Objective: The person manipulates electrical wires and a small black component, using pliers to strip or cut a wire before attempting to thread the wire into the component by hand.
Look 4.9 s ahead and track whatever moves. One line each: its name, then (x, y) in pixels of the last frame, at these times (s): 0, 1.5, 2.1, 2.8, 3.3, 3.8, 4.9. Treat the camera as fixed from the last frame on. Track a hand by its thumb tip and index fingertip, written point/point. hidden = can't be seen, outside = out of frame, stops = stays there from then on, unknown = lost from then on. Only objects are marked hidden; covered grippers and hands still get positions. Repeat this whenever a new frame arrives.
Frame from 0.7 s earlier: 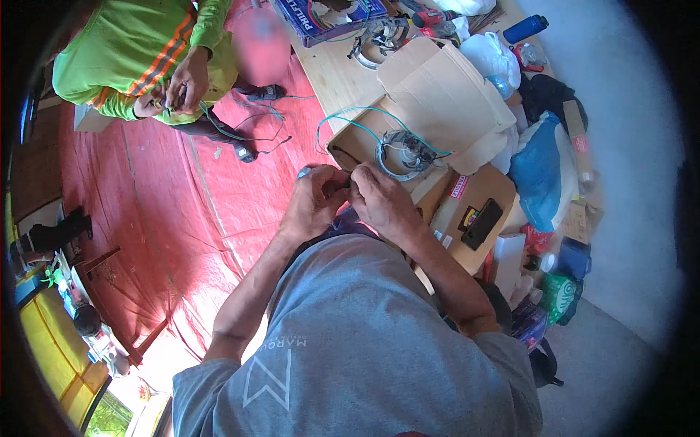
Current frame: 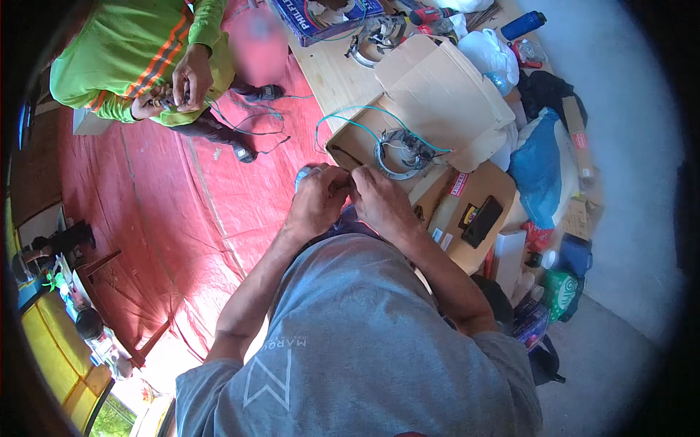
small black component: (340, 186) (334, 177) (327, 160) (347, 163) (366, 159) (373, 176) (369, 166)
left hand: (345, 187)/(348, 176) (341, 184)/(341, 173) (327, 166)/(326, 157) (347, 173)/(347, 161) (358, 170)/(364, 159) (365, 182)/(374, 168) (366, 180)/(365, 164)
right hand: (352, 185)/(355, 171) (349, 175)/(358, 170) (351, 189)/(350, 181) (357, 166)/(361, 159) (371, 168)/(381, 160) (379, 181)/(389, 175) (381, 174)/(385, 167)

